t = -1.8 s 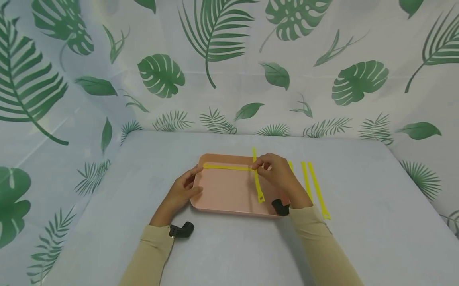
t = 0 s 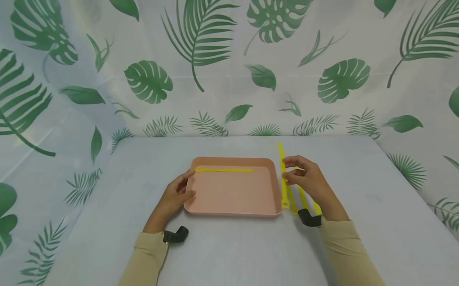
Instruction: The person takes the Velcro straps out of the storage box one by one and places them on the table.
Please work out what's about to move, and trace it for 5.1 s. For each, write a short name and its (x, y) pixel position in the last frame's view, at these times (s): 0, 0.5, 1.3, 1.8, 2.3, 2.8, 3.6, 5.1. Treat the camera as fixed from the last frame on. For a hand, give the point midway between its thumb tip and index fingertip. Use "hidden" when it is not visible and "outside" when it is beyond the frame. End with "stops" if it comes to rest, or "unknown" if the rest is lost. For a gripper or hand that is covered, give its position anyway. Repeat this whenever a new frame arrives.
yellow Velcro strap: (283, 176) (294, 183) (310, 185) (319, 185) (322, 187) (321, 187) (317, 186) (317, 186)
right hand: (290, 168) (301, 174) (315, 174) (323, 176) (327, 178) (325, 181) (320, 171) (273, 160)

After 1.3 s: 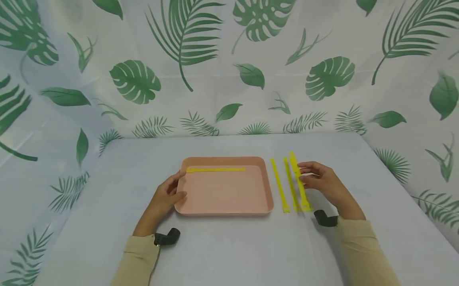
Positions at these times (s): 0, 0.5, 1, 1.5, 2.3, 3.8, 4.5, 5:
yellow Velcro strap: (299, 182) (308, 182) (311, 183) (310, 183) (306, 182) stops
right hand: (305, 171) (313, 172) (316, 174) (315, 177) (309, 167) (263, 158) (249, 159) (238, 162)

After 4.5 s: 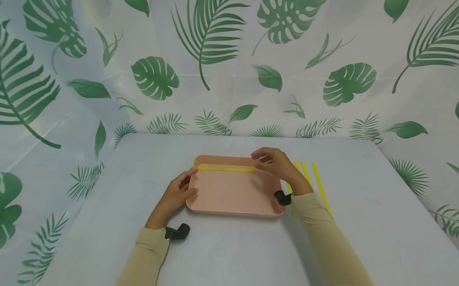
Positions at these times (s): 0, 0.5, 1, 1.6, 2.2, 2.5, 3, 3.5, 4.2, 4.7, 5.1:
yellow Velcro strap: (227, 169) (227, 169) (227, 169) (226, 169) (227, 172) (227, 168) (231, 162) (243, 164) (264, 167) (278, 171) (291, 172)
right hand: (262, 161) (250, 163) (243, 166) (240, 168) (242, 171) (243, 168) (248, 163) (255, 162) (271, 162) (285, 164) (299, 168)

